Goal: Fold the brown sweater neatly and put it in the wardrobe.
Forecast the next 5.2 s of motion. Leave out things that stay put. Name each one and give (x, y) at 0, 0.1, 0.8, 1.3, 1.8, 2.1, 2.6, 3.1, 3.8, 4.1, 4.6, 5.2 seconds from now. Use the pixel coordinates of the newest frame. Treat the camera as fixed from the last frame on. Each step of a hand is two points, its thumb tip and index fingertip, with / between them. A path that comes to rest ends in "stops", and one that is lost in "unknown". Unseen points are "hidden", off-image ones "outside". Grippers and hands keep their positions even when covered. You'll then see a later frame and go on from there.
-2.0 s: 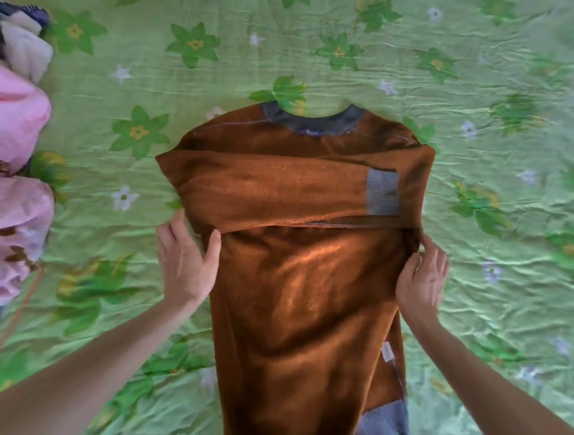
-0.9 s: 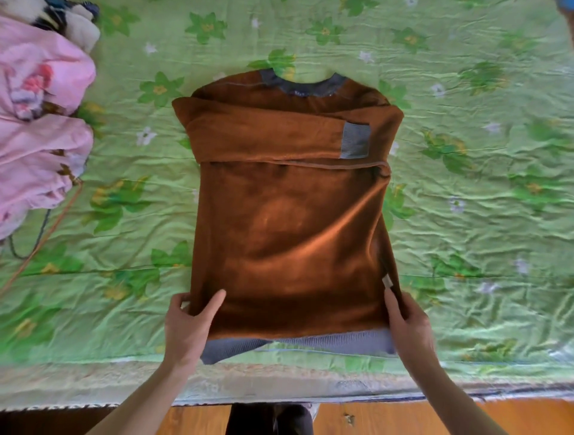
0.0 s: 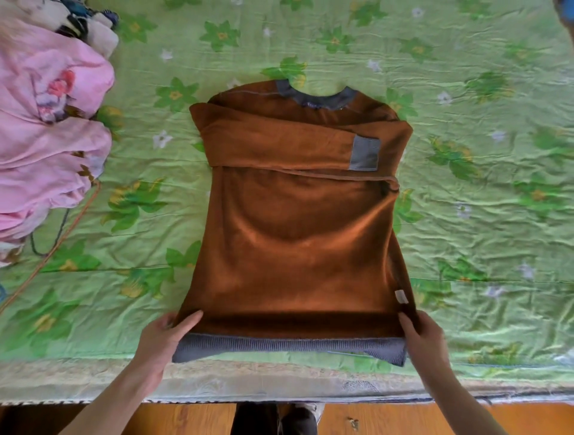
brown sweater with grey trim: (300, 222) (300, 221) (305, 219) (299, 240) (300, 242) (302, 240) (302, 240) (303, 248) (300, 229) (302, 221) stops
left hand: (201, 311)/(198, 313) (207, 309)/(208, 310) (213, 301)/(218, 305) (184, 321)/(187, 328) (184, 321)/(180, 342) (197, 318)/(185, 338) (188, 320)/(179, 341) (184, 260)/(175, 255) (243, 134)/(239, 126) (242, 134)/(232, 130) (256, 109)/(248, 101) (222, 132)/(255, 119)
right hand: (401, 314)/(400, 317) (386, 300)/(403, 290) (403, 280)/(409, 295) (402, 316)/(401, 328) (409, 318)/(419, 333) (398, 332)/(411, 338) (398, 338)/(411, 343) (403, 252)/(412, 248) (343, 153)/(349, 146) (347, 138)/(351, 138) (352, 122)/(360, 110) (379, 141)/(371, 135)

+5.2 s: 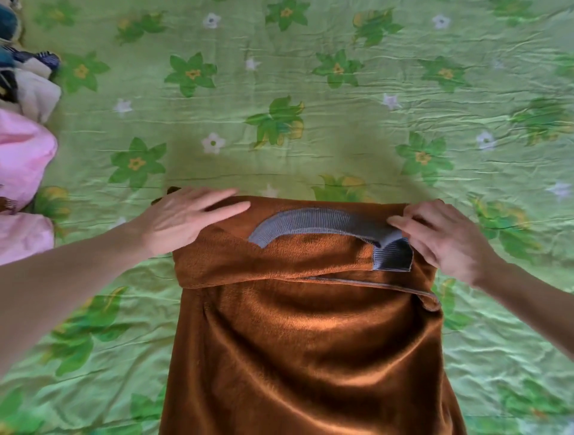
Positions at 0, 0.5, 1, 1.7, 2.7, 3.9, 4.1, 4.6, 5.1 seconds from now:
brown sweater with grey trim: (310, 336) (307, 343) (307, 369) (317, 407) (313, 411) (307, 301) (307, 298) stops
left hand: (197, 216)/(240, 198) (242, 256)/(243, 224) (217, 383)/(207, 340) outside outside (180, 294)/(171, 307) (172, 294)/(158, 299) (265, 419)/(266, 360) (193, 412)/(234, 356)
right hand: (411, 227)/(398, 215) (405, 260)/(399, 231) (427, 408)/(445, 377) outside outside (448, 308)/(454, 312) (446, 302)/(452, 307) (368, 411)/(368, 353) (403, 415)/(386, 354)

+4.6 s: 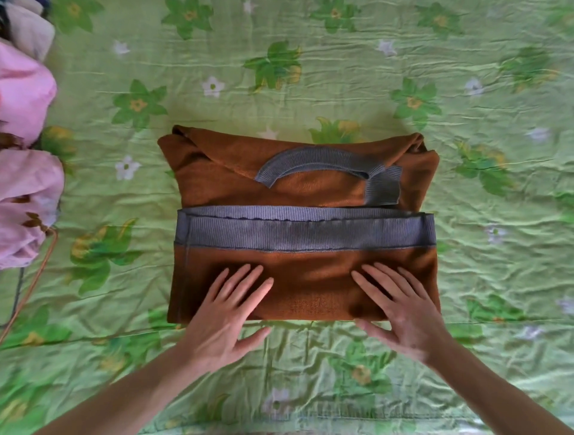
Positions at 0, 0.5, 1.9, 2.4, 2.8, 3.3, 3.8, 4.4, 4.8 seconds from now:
brown sweater with grey trim: (303, 229) (303, 229) (301, 170) (305, 169) (305, 169) (297, 169) (305, 163) (227, 138) (219, 163)
left hand: (269, 325)/(269, 280) (204, 326)/(239, 279) (190, 119)/(183, 134) (288, 167)/(279, 141) (244, 170)/(231, 139) (317, 163)/(310, 135) (361, 174)/(353, 148) (226, 139)/(216, 115) (180, 157)/(150, 137)
right hand: (357, 317)/(358, 273) (386, 325)/(373, 275) (409, 126)/(423, 136) (301, 166)/(304, 142) (365, 167)/(379, 141) (382, 158)/(431, 133) (390, 140)/(433, 124) (280, 130)/(271, 106) (217, 178)/(225, 138)

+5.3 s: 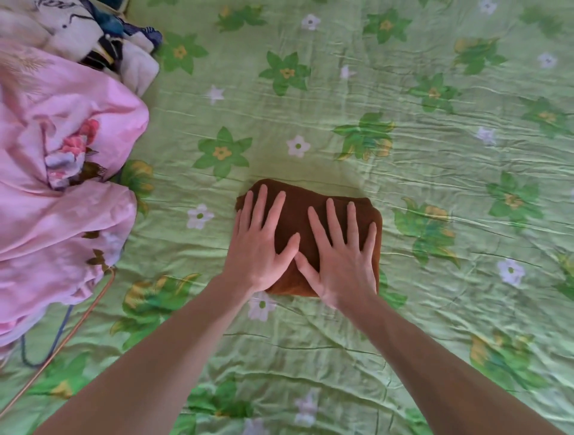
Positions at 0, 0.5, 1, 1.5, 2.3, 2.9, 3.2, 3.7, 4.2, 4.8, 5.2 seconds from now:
brown sweater with grey trim: (307, 239) (312, 242) (392, 294) hidden hidden hidden hidden hidden hidden hidden hidden
left hand: (296, 235)/(280, 194) (290, 225)/(256, 232) (343, 257)/(311, 236) unknown
right hand: (296, 250)/(313, 212) (360, 241)/(372, 237) (499, 324)/(482, 279) unknown

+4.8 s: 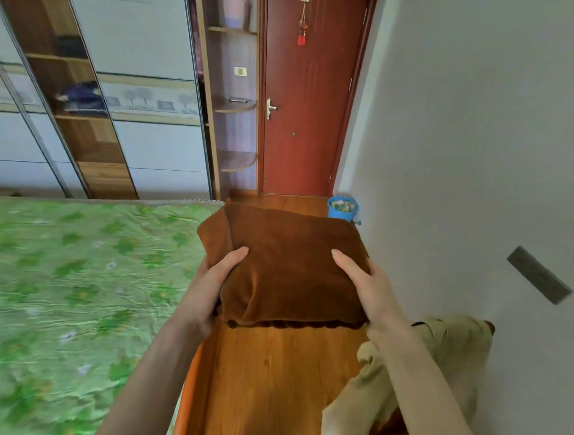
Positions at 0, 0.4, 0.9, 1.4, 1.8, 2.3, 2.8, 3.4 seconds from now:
brown sweater with grey trim: (289, 266) (268, 193) (270, 161) (275, 135) (257, 125) (233, 106) (211, 101) (188, 96)
left hand: (250, 250)/(240, 244) (246, 175)/(236, 179) (251, 148)/(244, 152) (260, 124)/(255, 130) (245, 114)/(236, 121) (222, 96)/(215, 104) (202, 96)/(194, 104) (182, 91)/(174, 99)
right hand: (334, 250)/(344, 247) (301, 178)/(310, 186) (292, 148)/(298, 158) (292, 126)/(297, 133) (272, 117)/(276, 125) (245, 98)/(249, 104) (220, 91)/(222, 97) (193, 88)/(189, 93)

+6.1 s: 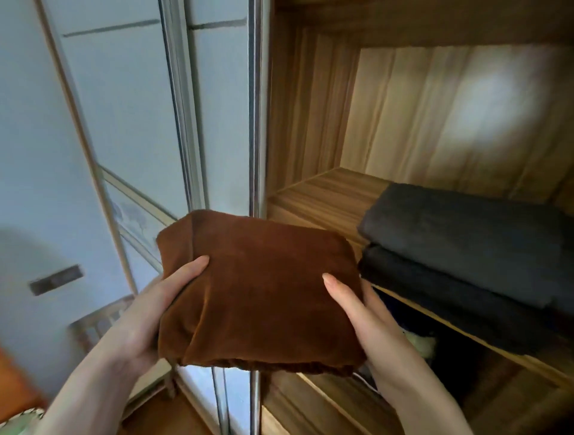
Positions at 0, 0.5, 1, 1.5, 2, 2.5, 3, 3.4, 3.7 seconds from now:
brown sweater with grey trim: (262, 291) (277, 217) (400, 147) (461, 158) (468, 170) (415, 176) stops
right hand: (326, 270)/(332, 256) (343, 194)/(349, 197) (502, 135)/(502, 152) (566, 140)/outside (489, 152)/(535, 134) (473, 179)/(519, 166) (457, 197)/(541, 151) outside unknown

